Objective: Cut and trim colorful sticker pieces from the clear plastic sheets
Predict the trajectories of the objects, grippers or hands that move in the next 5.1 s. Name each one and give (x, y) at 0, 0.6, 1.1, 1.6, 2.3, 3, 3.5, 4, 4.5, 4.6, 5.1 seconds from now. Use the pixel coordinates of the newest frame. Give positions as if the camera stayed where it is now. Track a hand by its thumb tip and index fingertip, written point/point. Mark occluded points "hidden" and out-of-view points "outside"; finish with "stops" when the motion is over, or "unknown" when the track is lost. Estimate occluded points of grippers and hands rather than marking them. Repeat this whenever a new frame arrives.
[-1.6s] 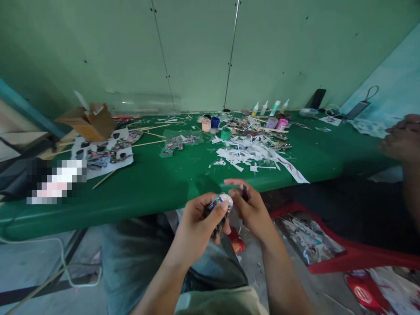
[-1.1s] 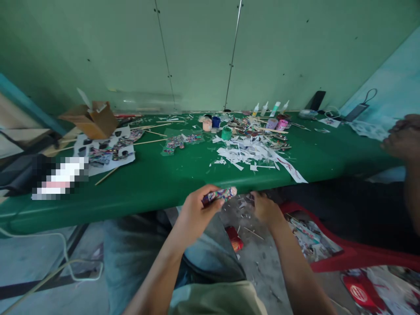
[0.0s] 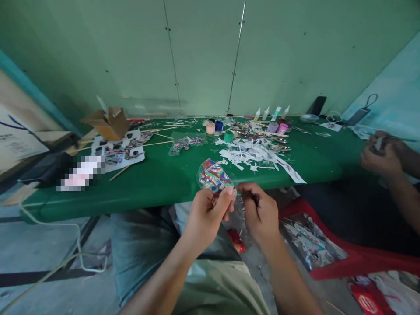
colorful sticker-covered oblong piece: (217, 179) (221, 184) (227, 190) (224, 186) (224, 186) (232, 193) (222, 177) (221, 179) (218, 189) stops
small dark craft knife: (253, 199) (244, 201) (248, 197) (247, 201) (247, 203) (251, 201) (254, 199) (238, 203) (243, 204) (243, 205) (246, 207)
left hand: (232, 187)/(231, 209) (239, 191)/(235, 213) (248, 198)/(245, 219) (242, 194)/(237, 218) (238, 197)/(233, 218) (244, 205)/(235, 216) (229, 188)/(224, 205) (231, 191)/(227, 210) (238, 194)/(232, 214) stops
right hand: (245, 195)/(235, 192) (242, 199)/(232, 196) (240, 197)/(234, 190) (242, 200)/(240, 208) (243, 203)/(235, 206) (247, 190)/(241, 194) (243, 191)/(236, 196) (235, 199)/(227, 196) (236, 198)/(228, 189) (236, 197)/(228, 189) (240, 199)/(230, 192)

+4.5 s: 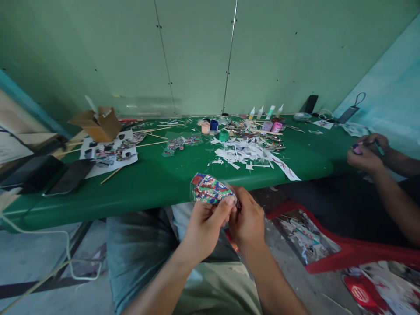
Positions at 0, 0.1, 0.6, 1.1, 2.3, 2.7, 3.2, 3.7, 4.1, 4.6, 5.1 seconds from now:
colorful sticker-covered oblong piece: (213, 191) (212, 191) (212, 191) (215, 192) (212, 192) (214, 194) (218, 193) (217, 191) (220, 194) (228, 200) (228, 200)
left hand: (233, 196)/(227, 216) (230, 196)/(227, 215) (232, 195)/(231, 215) (232, 197)/(226, 218) (229, 199)/(230, 218) (232, 200)/(231, 216) (233, 202)/(227, 220) (233, 201)/(224, 218) (237, 206)/(224, 221) (241, 216)/(229, 229) (237, 213)/(227, 224)
right hand: (231, 199)/(223, 191) (232, 199)/(223, 190) (236, 200)/(225, 194) (233, 197)/(225, 189) (228, 200)/(220, 193) (230, 199)/(223, 192) (233, 202)/(221, 194) (233, 202)/(222, 202) (230, 202)/(220, 194) (232, 197)/(223, 190) (236, 189)/(243, 203)

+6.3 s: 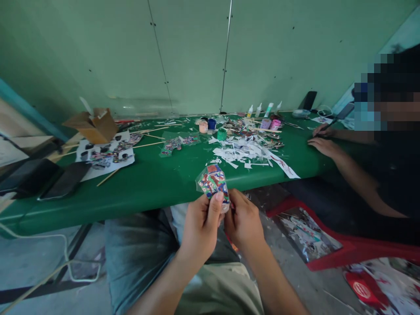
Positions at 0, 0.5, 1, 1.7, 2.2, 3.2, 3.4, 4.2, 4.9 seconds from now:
colorful sticker-covered oblong piece: (216, 186) (223, 191) (217, 187) (232, 198) (220, 192) (226, 193) (220, 208) (221, 210) (223, 211)
left hand: (221, 192)/(217, 216) (230, 196)/(223, 221) (222, 192)/(215, 216) (235, 201)/(230, 227) (227, 197)/(220, 222) (229, 199)/(225, 216) (220, 192)/(220, 209) (221, 194)/(217, 214) (222, 194)/(220, 212)
right hand: (226, 201)/(220, 202) (224, 198)/(222, 195) (224, 202)/(219, 205) (228, 193)/(227, 190) (225, 204)/(220, 201) (231, 190)/(241, 209) (226, 202)/(233, 217) (225, 199)/(226, 210) (227, 195)/(225, 208)

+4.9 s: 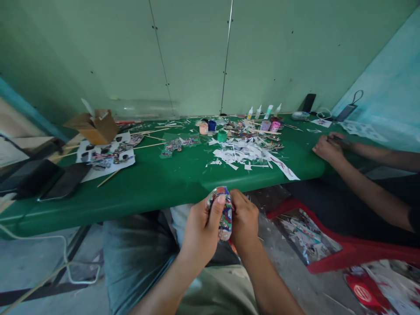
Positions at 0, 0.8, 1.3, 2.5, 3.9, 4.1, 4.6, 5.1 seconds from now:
colorful sticker-covered oblong piece: (223, 213) (224, 213) (211, 189) (196, 185) (202, 187) (193, 185) (202, 186) (201, 185)
small dark craft knife: hidden (246, 192) (247, 204) (241, 195) (237, 192) (234, 191) (233, 198) (231, 197)
left hand: (222, 195)/(221, 214) (234, 205)/(231, 211) (221, 192)/(221, 205) (213, 191)/(207, 210) (217, 190)/(220, 199) (210, 186)/(213, 191) (219, 189)/(218, 202) (217, 190)/(215, 204)
right hand: (227, 197)/(225, 210) (230, 183)/(232, 199) (225, 199)/(233, 217) (234, 188)/(231, 188) (239, 186)/(227, 193) (233, 192)/(225, 186) (233, 195)/(224, 183) (231, 196)/(223, 183)

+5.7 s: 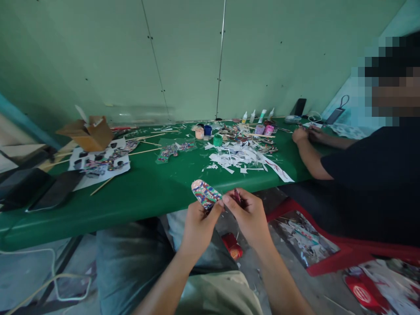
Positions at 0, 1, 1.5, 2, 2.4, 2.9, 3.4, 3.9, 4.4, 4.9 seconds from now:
colorful sticker-covered oblong piece: (207, 195) (198, 191) (199, 191) (202, 195) (198, 195) (203, 199) (204, 198) (214, 205) (206, 213) (196, 214)
small dark craft knife: (237, 199) (222, 202) (223, 206) (222, 207) (218, 207) (228, 200) (237, 193) (246, 187) (235, 203) (228, 208)
left hand: (223, 200)/(221, 214) (212, 196)/(213, 210) (212, 199)/(210, 211) (213, 204)/(213, 220) (210, 205)/(207, 223) (214, 208)/(210, 228) (216, 209)/(214, 229) (228, 215)/(226, 236) (218, 209)/(215, 222) (212, 207)/(209, 221)
right hand: (224, 196)/(224, 205) (222, 207)/(214, 203) (219, 207)/(214, 206) (220, 212)/(214, 212) (217, 211)/(211, 212) (217, 212)/(213, 211) (219, 210)/(214, 206) (241, 188)/(234, 190) (221, 206)/(226, 218) (224, 211)/(222, 223)

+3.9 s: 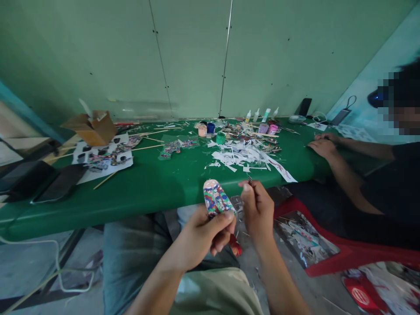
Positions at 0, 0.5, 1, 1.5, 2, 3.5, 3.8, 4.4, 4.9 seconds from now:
colorful sticker-covered oblong piece: (219, 202) (210, 209) (200, 210) (198, 214) (198, 212) (206, 205) (219, 193) (219, 193) (225, 187)
small dark craft knife: (250, 185) (239, 200) (233, 206) (226, 229) (221, 223) hidden hidden (242, 215) (239, 223)
left hand: (233, 212)/(231, 233) (222, 205)/(219, 219) (217, 203)/(213, 218) (216, 207)/(209, 219) (215, 207)/(211, 221) (222, 198)/(215, 208) (229, 186)/(225, 195) (228, 184)/(222, 199) (231, 201)/(229, 219)
right hand: (245, 186)/(237, 187) (225, 203)/(230, 216) (229, 208)/(226, 220) (225, 209)/(225, 232) (225, 213)/(223, 236) (227, 210)/(228, 228) (237, 199)/(236, 215) (237, 191)/(238, 202) (239, 193)/(237, 204)

